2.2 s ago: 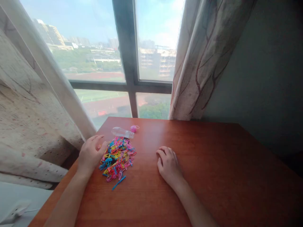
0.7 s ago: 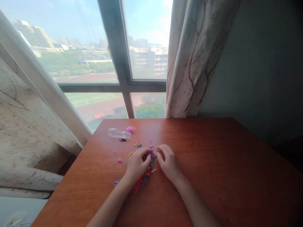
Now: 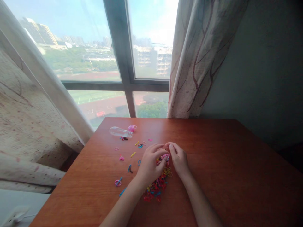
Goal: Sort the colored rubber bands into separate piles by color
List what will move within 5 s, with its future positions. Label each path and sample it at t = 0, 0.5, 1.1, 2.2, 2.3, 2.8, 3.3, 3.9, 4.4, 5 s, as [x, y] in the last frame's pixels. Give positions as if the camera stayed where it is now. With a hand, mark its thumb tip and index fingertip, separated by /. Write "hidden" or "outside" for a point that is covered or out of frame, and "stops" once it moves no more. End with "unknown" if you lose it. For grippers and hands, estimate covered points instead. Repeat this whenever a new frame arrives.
clear plastic bottle: [121, 132] [120, 132] [115, 138] stops
left hand: [166, 158]/[171, 154] [116, 141]/[117, 138] [148, 152]/[153, 148] [124, 166]/[125, 159] [134, 168]/[134, 160] [143, 168]/[145, 160] [139, 161]/[134, 149] [149, 158]/[152, 151] [161, 159]/[162, 152] [140, 159]/[141, 152]
right hand: [171, 145]/[166, 146] [169, 146]/[165, 147] [168, 146]/[164, 148] [168, 147]/[164, 149] [168, 147]/[163, 149] [168, 147]/[163, 149] [160, 140]/[155, 140] [152, 145]/[150, 154] [164, 143]/[158, 147] [158, 149]/[152, 153]

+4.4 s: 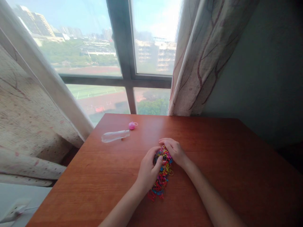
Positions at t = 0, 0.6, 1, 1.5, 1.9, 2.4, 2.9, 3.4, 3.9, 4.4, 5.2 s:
pile of colorful rubber bands: [161, 172] [157, 174] [153, 181] [157, 176] [160, 177] [155, 178] [156, 176] [156, 175] [157, 178] [158, 179] [161, 175]
left hand: [162, 157]/[164, 150] [141, 156]/[142, 149] [140, 159]/[145, 151] [148, 158]/[154, 150] [157, 167]/[162, 157] [147, 163]/[150, 155] [145, 162]/[152, 156] [146, 158]/[150, 155] [155, 163]/[161, 159] [156, 172]/[160, 161] [154, 180]/[159, 165]
right hand: [165, 141]/[160, 145] [159, 146]/[153, 151] [147, 167]/[140, 168] [171, 147]/[163, 149] [168, 150]/[160, 150] [159, 156]/[152, 153] [167, 151]/[160, 149] [167, 152]/[160, 151] [164, 157]/[157, 154] [167, 161]/[159, 155] [176, 174]/[165, 159]

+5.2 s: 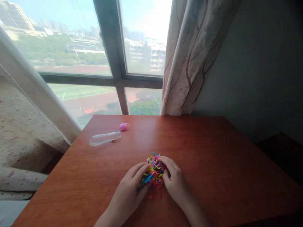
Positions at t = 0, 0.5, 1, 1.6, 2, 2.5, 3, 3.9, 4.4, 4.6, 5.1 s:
pile of colorful rubber bands: [154, 175] [153, 175] [147, 180] [149, 179] [154, 179] [149, 182] stops
clear plastic bottle: [105, 138] [105, 138] [105, 138] [105, 138] [105, 138] [105, 138] [105, 138] [113, 138] [146, 142] [148, 145] [145, 149]
pink bottle cap with loop: [123, 127] [123, 127] [123, 127] [123, 127] [123, 127] [123, 127] [123, 127] [124, 128] [157, 136] [157, 139] [156, 139]
left hand: [145, 181]/[151, 166] [151, 185]/[152, 163] [136, 180]/[141, 165] [136, 173]/[139, 160] [147, 170]/[146, 155] [135, 164]/[137, 155] [128, 159]/[133, 149] [111, 144]/[112, 135] [141, 147]/[145, 137] [144, 150]/[147, 137] [140, 149]/[140, 136]
right hand: [167, 173]/[157, 159] [168, 169]/[159, 157] [149, 160]/[144, 154] [155, 156]/[147, 155] [159, 153]/[151, 153] [155, 157]/[147, 155] [165, 142]/[159, 143] [126, 132]/[119, 129] [159, 137]/[154, 133] [162, 140]/[155, 135] [170, 145]/[164, 139]

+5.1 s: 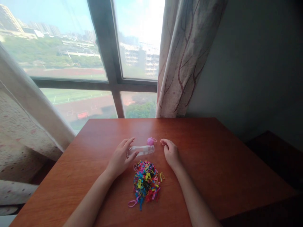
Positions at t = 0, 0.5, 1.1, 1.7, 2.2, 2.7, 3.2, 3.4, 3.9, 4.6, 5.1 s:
left hand: [136, 151]/[136, 139] [134, 160]/[134, 150] [135, 156]/[135, 141] [132, 203]/[127, 199] [135, 185]/[135, 188] [131, 190]/[134, 184] [138, 197]/[134, 199] [138, 191]/[135, 195] [139, 192]/[135, 195] [141, 190]/[139, 194] [140, 190]/[141, 191]
right hand: [166, 146]/[160, 141] [171, 164]/[165, 163] [170, 173]/[164, 172] [164, 174]/[162, 177] [167, 178]/[162, 178] [169, 184]/[163, 180] [164, 188]/[159, 180] [163, 184]/[158, 176] [163, 181]/[157, 174] [163, 182]/[158, 180] [164, 183]/[159, 180]

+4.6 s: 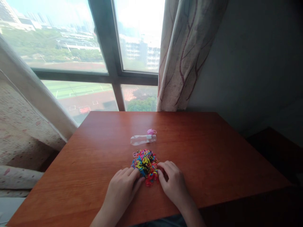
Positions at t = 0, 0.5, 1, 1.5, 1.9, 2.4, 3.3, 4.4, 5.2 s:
red rubber band: hidden hidden hidden hidden hidden [157, 178] [178, 149] [176, 148] [170, 146]
left hand: [140, 178]/[138, 181] [139, 177]/[140, 178] [136, 174]/[137, 175] [140, 179]/[138, 181] [139, 180]/[139, 181] [139, 179]/[139, 180] [140, 179]/[137, 181] [140, 178]/[138, 181] [139, 178]/[139, 179]
right hand: [161, 171]/[157, 169] [162, 172]/[158, 168] [162, 169]/[158, 167] [162, 175]/[161, 179] [160, 183]/[160, 185] [162, 179]/[161, 184] [180, 150]/[180, 153] [178, 148]/[176, 150] [174, 147]/[171, 146]

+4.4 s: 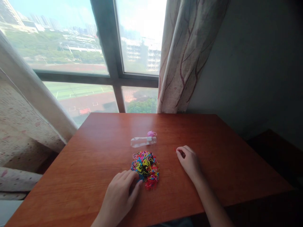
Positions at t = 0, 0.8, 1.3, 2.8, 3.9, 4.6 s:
red rubber band: [177, 151] [171, 148] stops
pink rubber band: hidden hidden hidden [157, 166] [184, 149] [185, 147]
right hand: [178, 151]/[177, 153] [174, 150]/[172, 149] [159, 170]/[157, 170] [160, 170]/[158, 170] [185, 150]/[185, 151] [187, 149]/[186, 149]

